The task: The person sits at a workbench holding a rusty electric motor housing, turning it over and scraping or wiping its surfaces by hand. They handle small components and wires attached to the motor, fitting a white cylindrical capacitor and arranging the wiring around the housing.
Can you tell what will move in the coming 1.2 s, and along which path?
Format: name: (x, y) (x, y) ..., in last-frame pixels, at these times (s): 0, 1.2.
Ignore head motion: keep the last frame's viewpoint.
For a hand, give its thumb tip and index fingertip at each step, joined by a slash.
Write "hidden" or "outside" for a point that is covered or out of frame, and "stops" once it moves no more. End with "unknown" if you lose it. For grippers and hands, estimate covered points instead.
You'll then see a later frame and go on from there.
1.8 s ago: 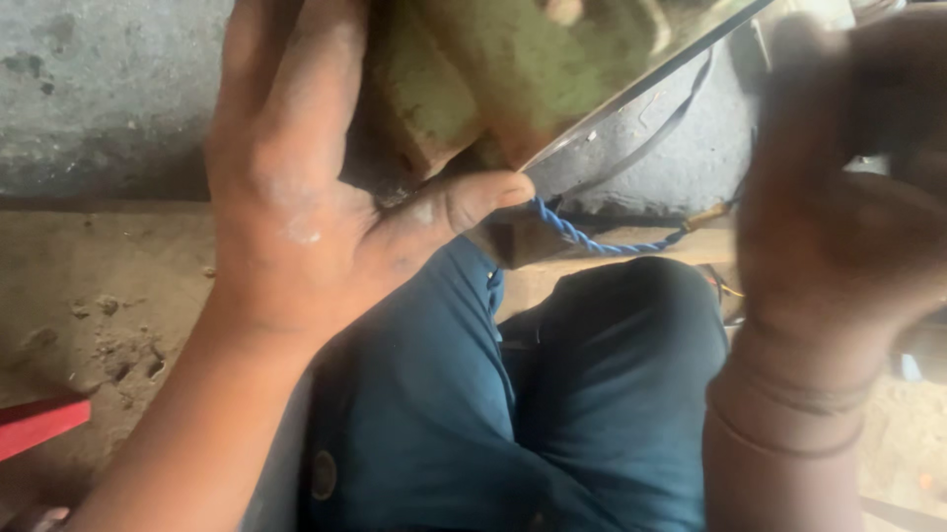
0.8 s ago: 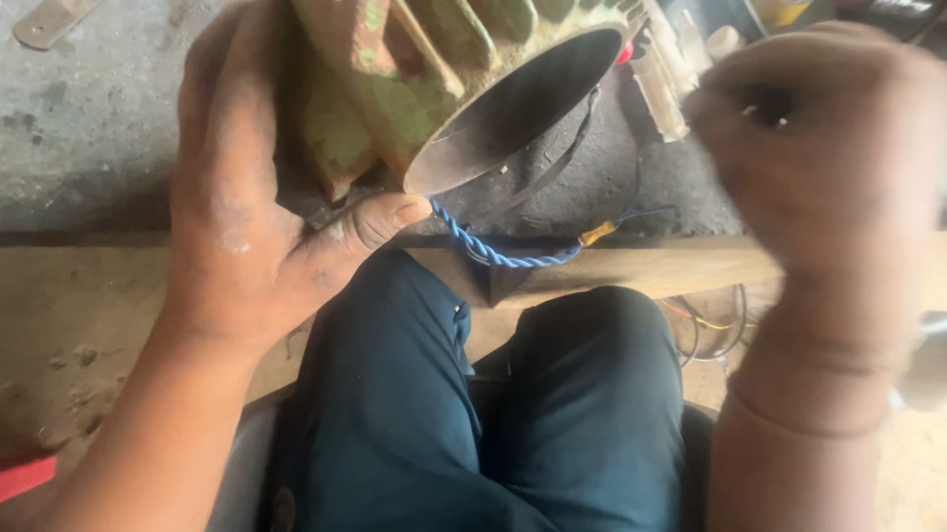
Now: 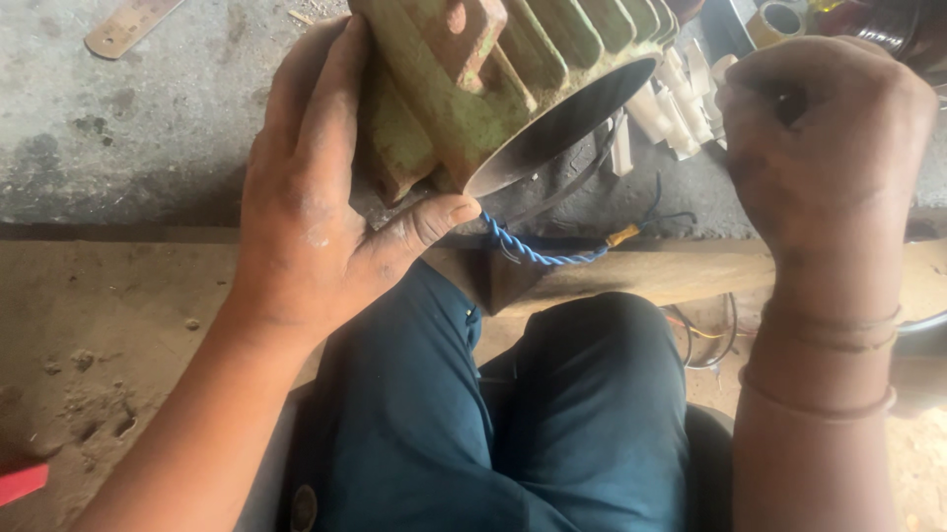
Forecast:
left hand: (485, 219)/(355, 40) (550, 346)/(526, 347)
right hand: (761, 112)/(736, 95) (578, 381)/(570, 325)

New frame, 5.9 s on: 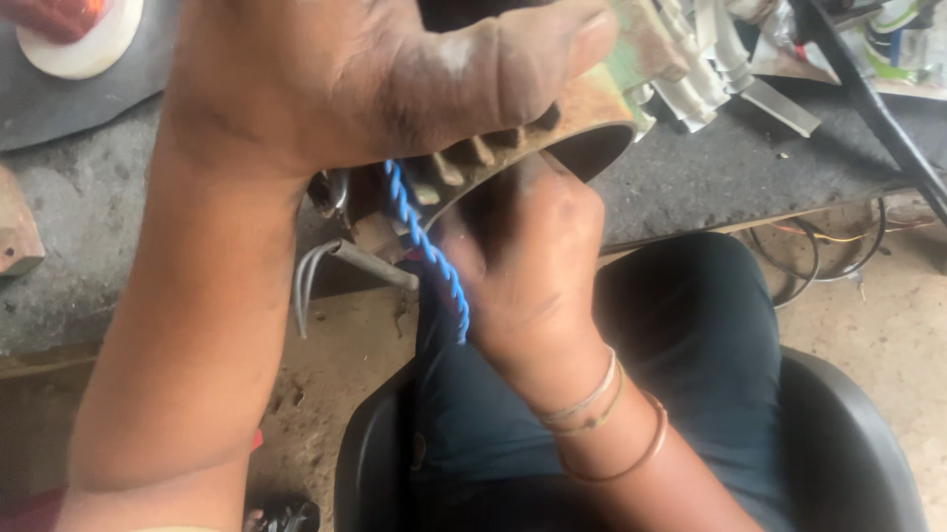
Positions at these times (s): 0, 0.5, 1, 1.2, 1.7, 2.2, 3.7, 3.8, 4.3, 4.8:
rusty green motor housing with wires: hidden hidden (530, 66) (477, 86) (371, 15) (316, 24) (327, 33) (327, 29) (343, 33) (354, 38)
white folded insulation strip: hidden hidden (631, 211) (599, 205) (533, 180) hidden hidden hidden (547, 217) hidden
right hand: (436, 186)/(464, 162) (461, 175)/(453, 154) (627, 213)/(626, 215) (607, 208)/(608, 229) (548, 191)/(546, 163) (498, 167)/(486, 167) (522, 203)/(526, 160) (534, 200)/(539, 174) (511, 205)/(540, 200) (487, 191)/(486, 188)

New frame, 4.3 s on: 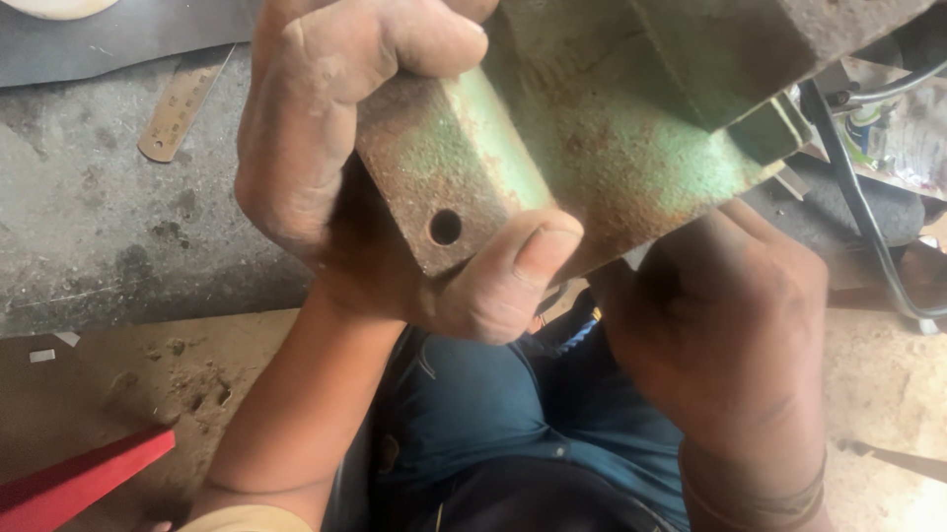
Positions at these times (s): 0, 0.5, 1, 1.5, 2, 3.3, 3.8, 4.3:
rusty green motor housing with wires: (607, 111) (604, 113) (601, 123) (571, 143) (572, 130) (633, 107) (593, 109) (599, 140)
left hand: (558, 219)/(463, 45) (554, 221)/(456, 53) (543, 226)/(452, 48) (522, 223)/(438, 80) (511, 234)/(419, 72) (611, 193)/(512, 51) (596, 199)/outside (611, 208)/(472, 20)
right hand: (598, 242)/(633, 242) (590, 230)/(592, 227) (595, 210)/(611, 219) (758, 205)/(759, 211) (674, 102)/(693, 72) (597, 222)/(608, 217) (603, 196)/(631, 227) (608, 198)/(625, 196)

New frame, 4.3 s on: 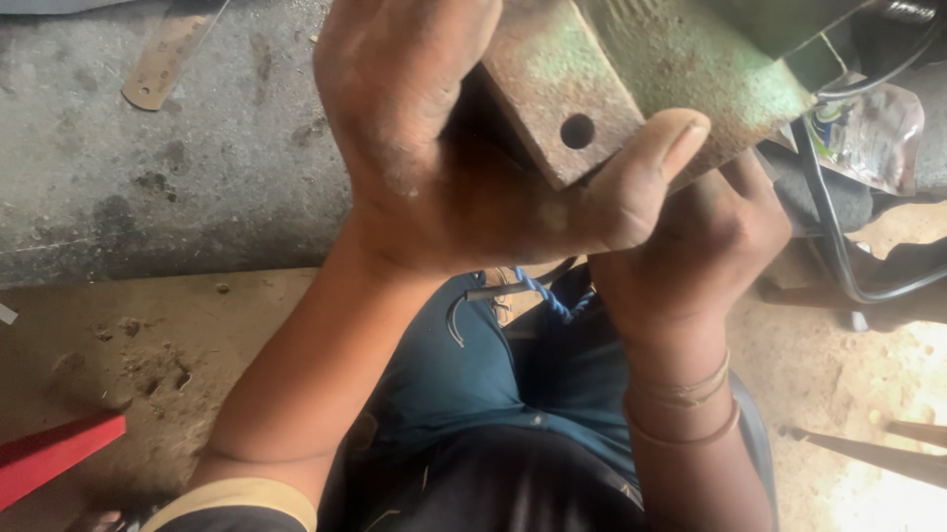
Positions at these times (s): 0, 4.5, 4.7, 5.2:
rusty green motor housing with wires: (681, 59) hidden (622, 94) (645, 57)
right hand: (629, 156)/(642, 156) (795, 173)/(798, 160) (691, 163)/(704, 146) (676, 170)/(706, 145)

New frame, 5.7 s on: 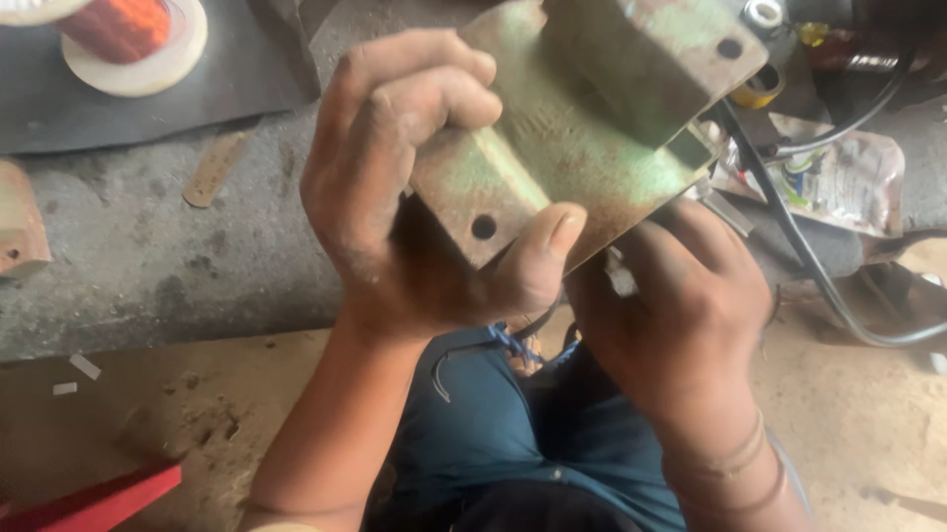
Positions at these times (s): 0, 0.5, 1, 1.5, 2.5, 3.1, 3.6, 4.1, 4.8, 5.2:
rusty green motor housing with wires: (577, 133) (563, 142) (561, 154) (570, 150) (566, 152) (577, 166) stops
right hand: (591, 247)/(600, 233) (571, 230)/(584, 206) (562, 218)/(590, 193) (562, 227)/(589, 195) (563, 219)/(591, 197) (570, 229)/(589, 199) (593, 224)/(603, 208) (564, 224)/(594, 200) (638, 251)/(642, 266) (649, 243)/(665, 265)

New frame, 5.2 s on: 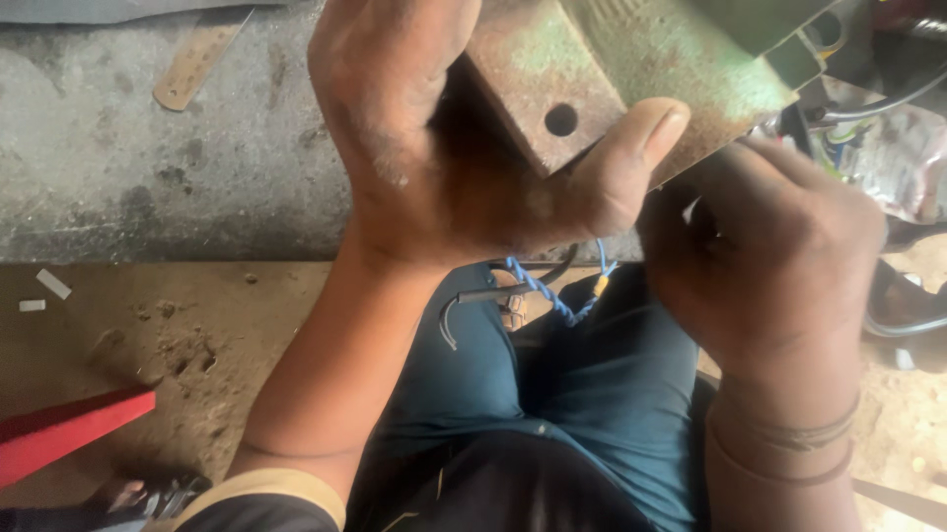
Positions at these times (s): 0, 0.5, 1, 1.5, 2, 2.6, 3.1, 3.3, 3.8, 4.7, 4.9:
rusty green motor housing with wires: (651, 62) (650, 64) (702, 77) (653, 91) (676, 84) (697, 37) (667, 1) outside outside stops
white folded insulation strip: hidden hidden hidden hidden hidden (770, 209) (795, 2) outside (644, 30) (647, 93) (645, 100)
left hand: (644, 119)/outside (629, 115)/outside (651, 108)/(576, 14) (614, 123)/outside (621, 125)/outside (643, 121)/outside (645, 118)/outside (676, 116)/outside (551, 70)/outside (626, 120)/(600, 64) (622, 122)/(601, 83)
right hand: (680, 188)/(694, 213) (678, 141)/(690, 182) (658, 187)/(678, 195) (766, 157)/(765, 155) (700, 111)/(729, 133) (802, 224)/(786, 188) (858, 25)/outside (772, 1)/outside (709, 2)/outside (721, 62)/(719, 48) (714, 47)/(723, 40)

